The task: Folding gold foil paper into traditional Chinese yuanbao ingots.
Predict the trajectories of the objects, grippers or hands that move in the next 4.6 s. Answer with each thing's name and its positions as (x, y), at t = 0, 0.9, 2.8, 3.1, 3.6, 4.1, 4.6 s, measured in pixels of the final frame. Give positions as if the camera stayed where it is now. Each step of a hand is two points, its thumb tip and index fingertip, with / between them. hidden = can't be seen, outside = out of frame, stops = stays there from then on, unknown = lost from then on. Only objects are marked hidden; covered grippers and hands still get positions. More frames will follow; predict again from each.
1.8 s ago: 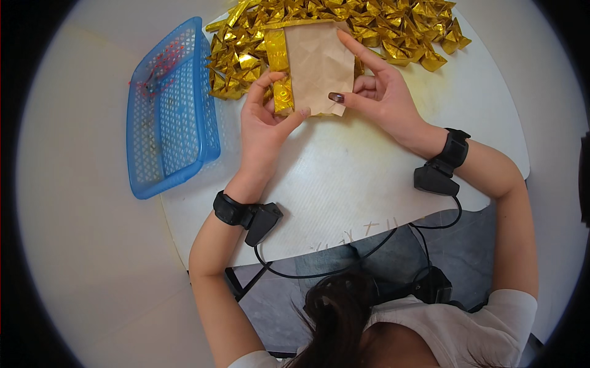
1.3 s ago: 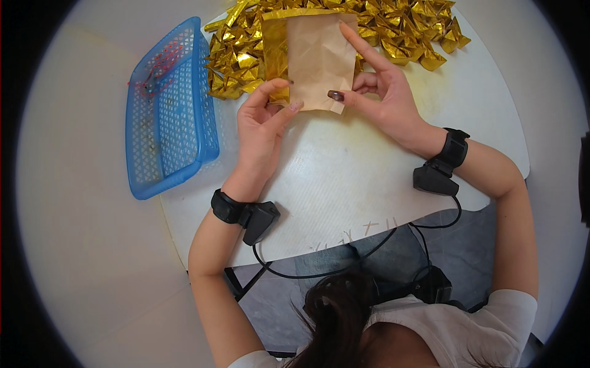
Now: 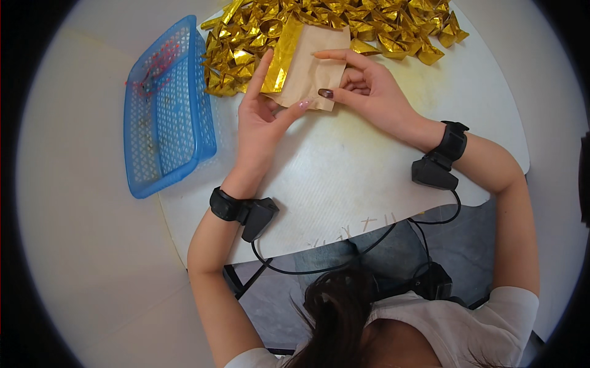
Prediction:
gold foil sheet with brown paper backing: (308, 66) (306, 60) (300, 71) (296, 67) (299, 76) (306, 83) (302, 115)
left hand: (311, 106)/(274, 52) (308, 104)/(256, 48) (240, 76)/(242, 90) (233, 79)/(236, 93) (231, 80)/(236, 91) (270, 85)/(247, 67) (288, 92)/(268, 74)
right hand: (333, 96)/(318, 61) (333, 96)/(321, 79) (332, 120)/(321, 114) (333, 118)/(310, 78) (346, 70)/(334, 43) (343, 82)/(326, 55) (335, 98)/(310, 78)

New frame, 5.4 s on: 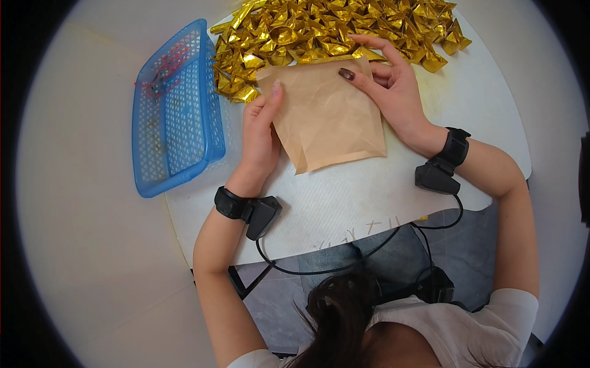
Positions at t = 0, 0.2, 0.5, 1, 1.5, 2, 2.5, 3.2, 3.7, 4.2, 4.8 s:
gold foil sheet with brown paper backing: (324, 112) (324, 108) (330, 106) (337, 125) (334, 126) (346, 137) (347, 134) (340, 115) (319, 85) (307, 89) (311, 113)
left hand: (276, 85)/(296, 88) (272, 83)/(293, 84) (285, 89)/(297, 86) (297, 96)/(297, 90) (290, 95)/(283, 82) (312, 105)/(310, 88) (310, 104)/(313, 99) (303, 101)/(291, 72) (302, 99)/(292, 81) (298, 97)/(292, 81) (275, 96)/(269, 114)
right hand: (349, 74)/(346, 58) (352, 68)/(352, 71) (357, 65)/(357, 73) (349, 79)/(342, 71) (353, 83)/(357, 80) (351, 93)/(346, 88) (344, 91)/(339, 85) (360, 62)/(354, 60) (346, 76)/(345, 75) (346, 86)/(336, 75) (368, 96)/(355, 101)

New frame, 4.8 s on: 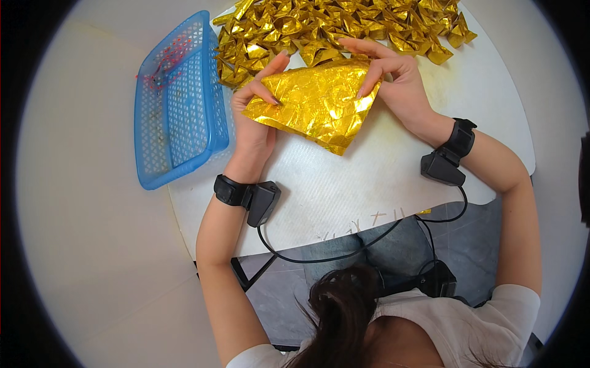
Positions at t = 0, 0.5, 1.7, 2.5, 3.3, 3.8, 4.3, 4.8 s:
gold foil sheet with brown paper backing: (315, 103) (313, 102) (303, 75) (311, 89) (307, 84) (298, 80) (301, 86) (297, 80)
left hand: (279, 85)/(273, 104) (271, 74)/(270, 64) (282, 75)/(275, 62) (296, 83)/(303, 66) (238, 68)/(286, 51) (270, 69)/(276, 62) (245, 67)/(270, 57) (278, 73)/(282, 60)
right hand: (373, 86)/(360, 91) (371, 87)/(362, 98) (347, 81)/(336, 46) (356, 94)/(338, 79) (356, 97)/(331, 97) (351, 101)/(329, 97) (341, 105)/(326, 99) (338, 105)/(328, 100)

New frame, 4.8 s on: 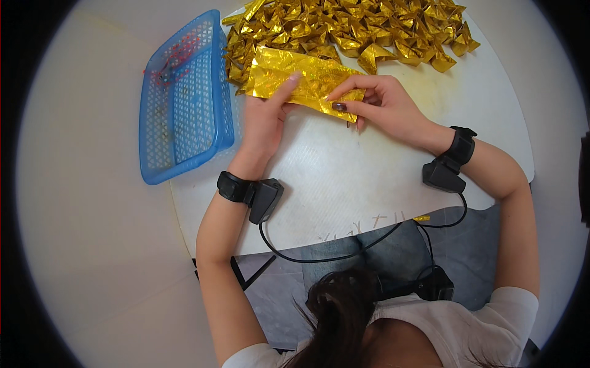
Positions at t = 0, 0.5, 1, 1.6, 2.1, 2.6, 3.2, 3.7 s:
gold foil sheet with brown paper backing: (304, 83) (299, 79) (303, 81) (295, 80) (297, 77) (309, 92) (303, 89) (322, 107)
left hand: (286, 75)/(289, 62) (309, 84)/(306, 71) (302, 81)/(305, 72) (295, 79)/(297, 71) (304, 84)/(310, 73) (317, 100)/(316, 86) (290, 85)/(291, 75) (310, 115)/(306, 130)
right hand: (343, 108)/(333, 104) (345, 122)/(333, 111) (352, 119)/(327, 100) (351, 116)/(325, 102) (349, 90)/(337, 85) (349, 89)/(359, 97) (346, 113)/(335, 96) (368, 81)/(353, 62)

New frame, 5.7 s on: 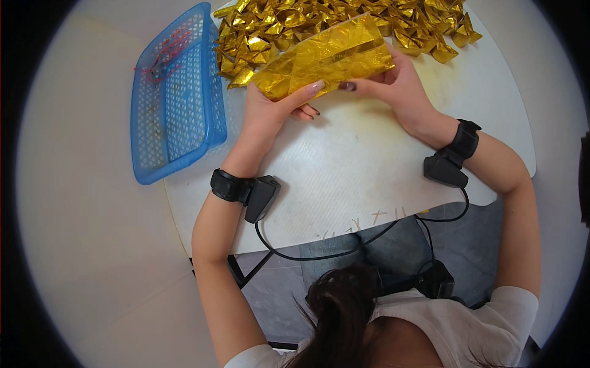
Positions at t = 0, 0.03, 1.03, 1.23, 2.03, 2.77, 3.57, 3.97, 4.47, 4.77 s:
gold foil sheet with brown paper backing: (323, 60) (323, 58) (316, 50) (313, 54) (334, 55) (328, 57) (312, 59) (313, 58) (314, 69) (316, 68)
left hand: (320, 89)/(312, 81) (319, 88)/(311, 80) (279, 63)/(290, 74) (272, 57)/(284, 57) (289, 78)/(303, 57) (303, 80)/(303, 54) (295, 75)/(253, 37) (292, 74)/(235, 37) (292, 75)/(254, 38) (306, 73)/(256, 33)
right hand: (358, 69)/(354, 46) (355, 74)/(351, 47) (370, 48)/(352, 58) (357, 62)/(345, 60) (364, 61)/(352, 56) (365, 59)/(363, 31) (350, 85)/(332, 74) (354, 84)/(331, 62) (354, 97)/(334, 87) (348, 92)/(342, 81)

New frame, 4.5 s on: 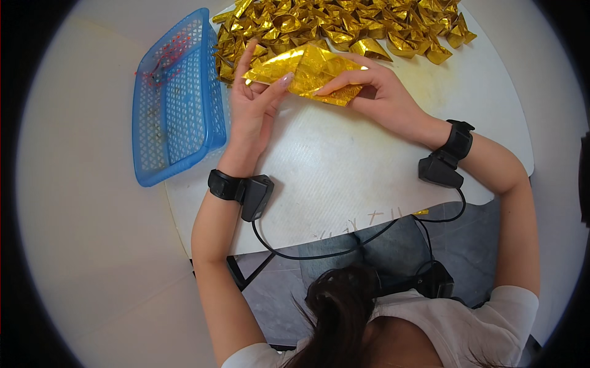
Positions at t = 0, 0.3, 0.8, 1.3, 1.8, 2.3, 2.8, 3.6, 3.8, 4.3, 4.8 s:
gold foil sheet with brown paper backing: (310, 74) (311, 72) (319, 78) (319, 75) (320, 78) (317, 77) (315, 86) (305, 71) (305, 70) (312, 78) (320, 77)
left hand: (288, 80)/(251, 44) (301, 78)/(253, 39) (308, 91)/(308, 73) (307, 94)/(307, 78) (321, 104)/(317, 91) (313, 102)/(308, 99) (308, 95)/(312, 82) (287, 73)/(304, 73) (290, 75)/(305, 75) (313, 94)/(315, 83) (301, 86)/(316, 75)
right hand: (349, 100)/(329, 91) (342, 96)/(337, 84) (342, 77)/(344, 81) (346, 72)/(352, 79) (348, 72)/(358, 72) (345, 75)/(338, 57) (350, 93)/(330, 88) (338, 110)/(320, 77) (342, 106)/(322, 76) (345, 84)/(340, 68) (351, 79)/(341, 61)

